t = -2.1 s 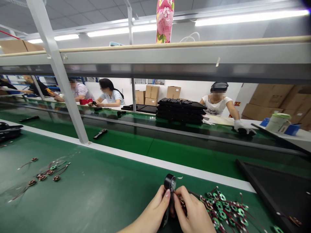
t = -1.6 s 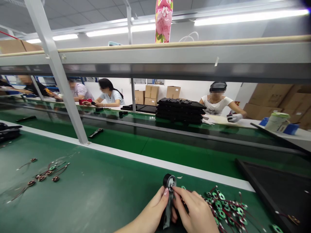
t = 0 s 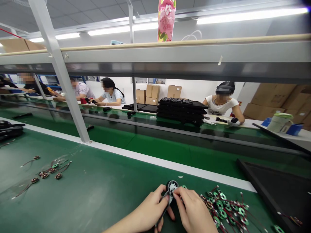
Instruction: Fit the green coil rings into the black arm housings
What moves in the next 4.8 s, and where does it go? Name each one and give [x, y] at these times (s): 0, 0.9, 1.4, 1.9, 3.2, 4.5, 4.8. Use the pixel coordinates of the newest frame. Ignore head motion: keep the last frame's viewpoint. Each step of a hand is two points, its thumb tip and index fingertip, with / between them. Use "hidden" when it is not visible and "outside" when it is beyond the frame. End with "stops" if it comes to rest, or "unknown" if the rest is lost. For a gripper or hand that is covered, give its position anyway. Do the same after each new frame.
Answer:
black arm housing: [169, 196] [170, 193] [170, 194] [168, 193] [166, 185] [169, 186] [169, 193]
green coil ring with wires: [185, 197] [183, 199] [183, 200] [182, 192] [183, 190] [177, 190] [176, 193]
left hand: [172, 195]/[173, 196] [172, 193]/[173, 195] [170, 194]/[171, 195] [169, 194]/[171, 195] [166, 189]/[170, 185] [169, 195]/[174, 187] [173, 203]/[173, 192]
right hand: [178, 195]/[175, 199] [177, 195]/[173, 192] [175, 194]/[171, 195] [178, 194]/[175, 185] [178, 191]/[176, 189] [180, 192]/[180, 182] [178, 195]/[175, 181]

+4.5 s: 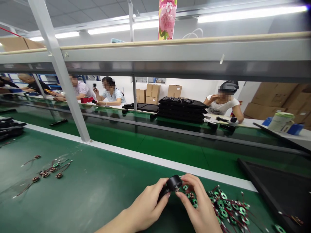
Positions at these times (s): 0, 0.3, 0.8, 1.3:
black arm housing: [170, 186] [170, 192] [171, 192] [154, 161]
green coil ring with wires: [178, 190] [177, 192] [176, 191] [157, 158]
left hand: [169, 194]/[175, 186] [173, 203]/[174, 191] [172, 199]/[172, 191] [160, 167]/[158, 165]
right hand: [181, 191]/[180, 181] [178, 194]/[176, 181] [178, 191]/[176, 182] [172, 193]/[171, 180]

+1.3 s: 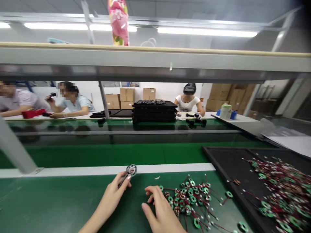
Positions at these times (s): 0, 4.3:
left hand: [134, 179]/[134, 177] outside
right hand: [149, 204]/[146, 190] outside

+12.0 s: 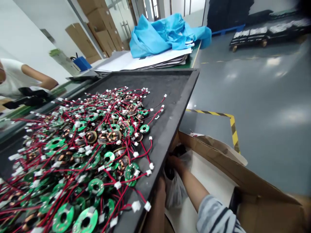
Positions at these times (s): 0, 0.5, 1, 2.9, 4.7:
bunch of black housings in white foam sheet: [174, 176] [177, 175] [180, 173] [201, 218] hidden

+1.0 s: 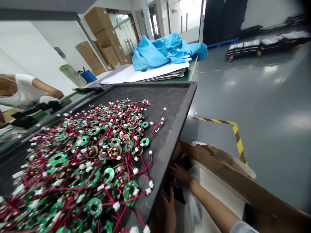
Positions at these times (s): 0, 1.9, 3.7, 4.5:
bunch of black housings in white foam sheet: [184, 186] outside hidden hidden
left hand: [170, 187]/[167, 185] [183, 217]/[171, 197] unknown
right hand: [171, 178]/[168, 172] outside unknown

